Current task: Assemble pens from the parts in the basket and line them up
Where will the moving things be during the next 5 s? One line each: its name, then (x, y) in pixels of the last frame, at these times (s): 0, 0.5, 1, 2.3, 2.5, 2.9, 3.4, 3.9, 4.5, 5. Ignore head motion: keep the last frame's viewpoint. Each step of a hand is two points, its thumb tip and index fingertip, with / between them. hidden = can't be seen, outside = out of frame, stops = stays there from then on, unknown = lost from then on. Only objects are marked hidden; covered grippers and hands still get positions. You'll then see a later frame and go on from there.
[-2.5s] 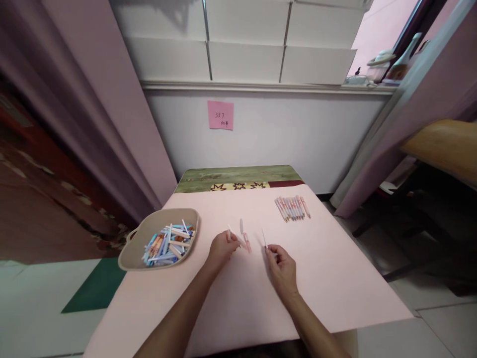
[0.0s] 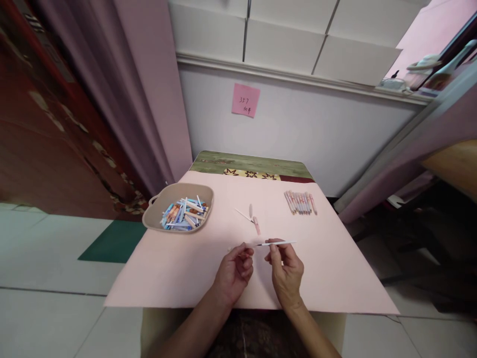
white pen refill: (277, 244) (273, 246) (266, 248) (247, 233) (249, 234) hidden hidden hidden hidden hidden
pale pink pen barrel: (241, 247) (243, 248) (246, 250) (235, 224) (235, 224) (239, 226) (240, 227) stops
left hand: (247, 245)/(246, 251) (251, 246)/(249, 253) (256, 250)/(256, 253) (240, 228)/(240, 226) (240, 227)/(240, 225) (241, 228)/(241, 226) stops
right hand: (273, 247)/(269, 245) (267, 251)/(261, 244) (264, 250)/(260, 245) (252, 240)/(251, 234) (255, 241)/(256, 239) (257, 237)/(254, 242) (259, 239)/(257, 244) (257, 242)/(256, 245) (255, 243)/(254, 250) (252, 245)/(252, 248)

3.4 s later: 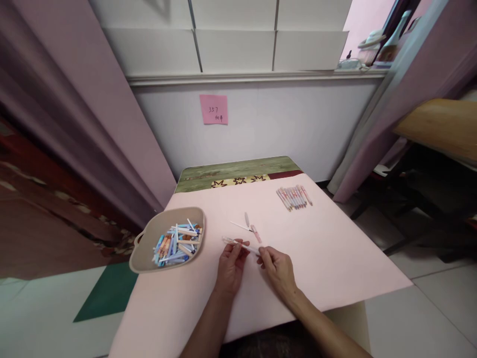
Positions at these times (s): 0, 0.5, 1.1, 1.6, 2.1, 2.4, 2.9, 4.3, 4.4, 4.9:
pale pink pen barrel: (238, 245) (239, 244) (240, 244) (242, 246) (242, 246) (249, 241) (280, 198) stops
white pen refill: (241, 226) (241, 226) (241, 226) (241, 226) (241, 226) (241, 226) (241, 226) (237, 225) (237, 218) (273, 215)
left hand: (240, 245)/(239, 242) (241, 246)/(241, 242) (241, 247)/(241, 243) (242, 247)/(242, 243) (244, 249)/(245, 248) (246, 247)/(245, 239) (246, 246)/(246, 241) (243, 247)/(245, 242) (242, 246)/(244, 242) (250, 217)/(246, 218)
right hand: (260, 252)/(260, 257) (259, 256)/(260, 259) (257, 257)/(258, 264) (255, 260)/(256, 263) (254, 262)/(256, 269) (261, 253)/(262, 255) (285, 204)/(286, 206) (242, 227)/(243, 228) (243, 220)/(245, 223) (272, 216)/(271, 217)

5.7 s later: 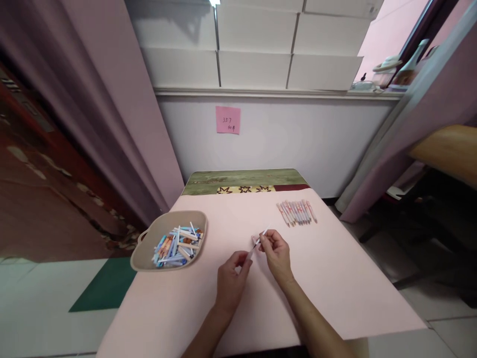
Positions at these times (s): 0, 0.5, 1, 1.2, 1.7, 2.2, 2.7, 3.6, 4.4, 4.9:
white pen refill: (259, 240) (245, 257) (237, 253) (243, 255) (251, 260) (255, 260) (252, 272) hidden hidden hidden
translucent pen grip section: (249, 257) (243, 262) (237, 263) (242, 268) (250, 275) (253, 277) (251, 288) stops
pink patterned pen barrel: (254, 244) (254, 244) (253, 243) (256, 232) (261, 231) (261, 234) (255, 245) (259, 246) (257, 250) (254, 250)
left hand: (251, 261)/(253, 259) (247, 263)/(247, 260) (241, 263)/(240, 261) (245, 270)/(246, 267) (253, 276)/(254, 274) (256, 278)/(257, 276) (253, 275)/(259, 275) (258, 275)/(262, 274) stops
right hand: (262, 237)/(261, 238) (254, 244)/(251, 246) (253, 245)/(259, 249) (256, 235)/(258, 242) (260, 233)/(259, 236) (261, 237)/(260, 238) (256, 250)/(248, 247) (257, 251)/(248, 255) stops

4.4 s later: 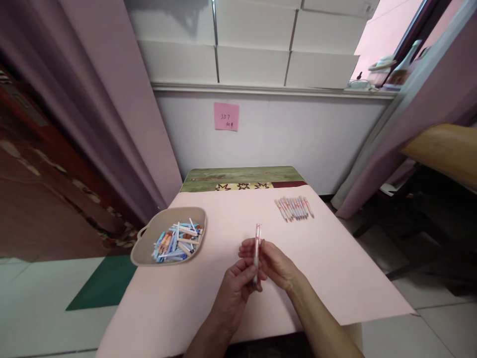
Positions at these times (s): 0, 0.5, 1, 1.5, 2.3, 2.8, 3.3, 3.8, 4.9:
translucent pen grip section: (256, 275) (253, 274) (252, 273) (267, 244) hidden hidden hidden hidden hidden
pink patterned pen barrel: (257, 242) (254, 242) (249, 243) (262, 227) (309, 203) hidden hidden hidden hidden
left hand: (258, 265)/(262, 266) (257, 265)/(260, 265) (257, 267)/(253, 266) (250, 267)/(246, 258) (286, 233)/(277, 214) (283, 218)/(280, 204) (286, 219)/(278, 203) (286, 219)/(278, 203) (287, 221)/(283, 206)
right hand: (259, 243)/(246, 247) (258, 245)/(245, 249) (248, 250)/(250, 256) (263, 235)/(265, 241) (311, 200)/(309, 199) (297, 196)/(295, 194) (282, 196)/(278, 193) (281, 196)/(276, 193) (299, 197)/(295, 194)

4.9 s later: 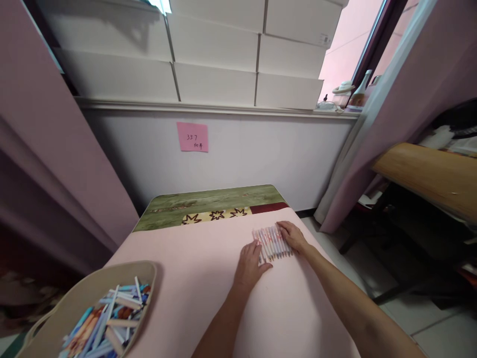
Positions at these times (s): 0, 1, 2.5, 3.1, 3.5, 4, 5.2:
left hand: (270, 266)/(264, 246) (262, 258)/(264, 248) (242, 282)/(242, 268) (230, 310)/(233, 291) (234, 310)/(235, 292) (232, 313)/(236, 297) (229, 314)/(235, 298)
right hand: (282, 229)/(277, 224) (292, 237)/(291, 237) (272, 254)/(269, 243) (251, 239)/(251, 231) (272, 317)/(274, 288) (276, 347)/(274, 316) (297, 257)/(300, 252)

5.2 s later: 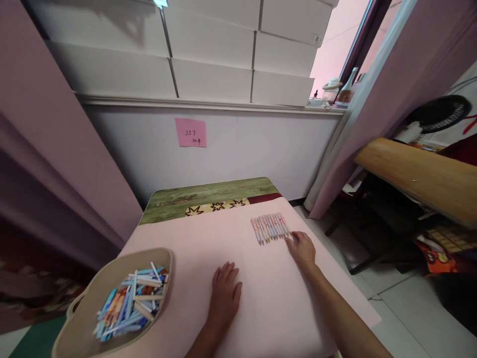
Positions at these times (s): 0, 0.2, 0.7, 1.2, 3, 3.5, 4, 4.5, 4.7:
beige basket of pen parts: (119, 303) (119, 303) (119, 303) (119, 303) (119, 303) (128, 306) (191, 324) stops
left hand: (237, 284)/(240, 272) (236, 283)/(240, 272) (230, 287)/(233, 273) outside (141, 305)/(143, 298) (83, 329)/(86, 329) (147, 351)/(149, 349) (166, 327)/(173, 320) (177, 309)/(180, 309)
right hand: (289, 238)/(292, 234) (289, 237)/(292, 234) (242, 291)/(242, 268) (229, 330)/(230, 298) (230, 330)/(231, 299) (230, 331)/(230, 300) (249, 290)/(247, 282) (211, 311)/(211, 310) (224, 322)/(223, 323)

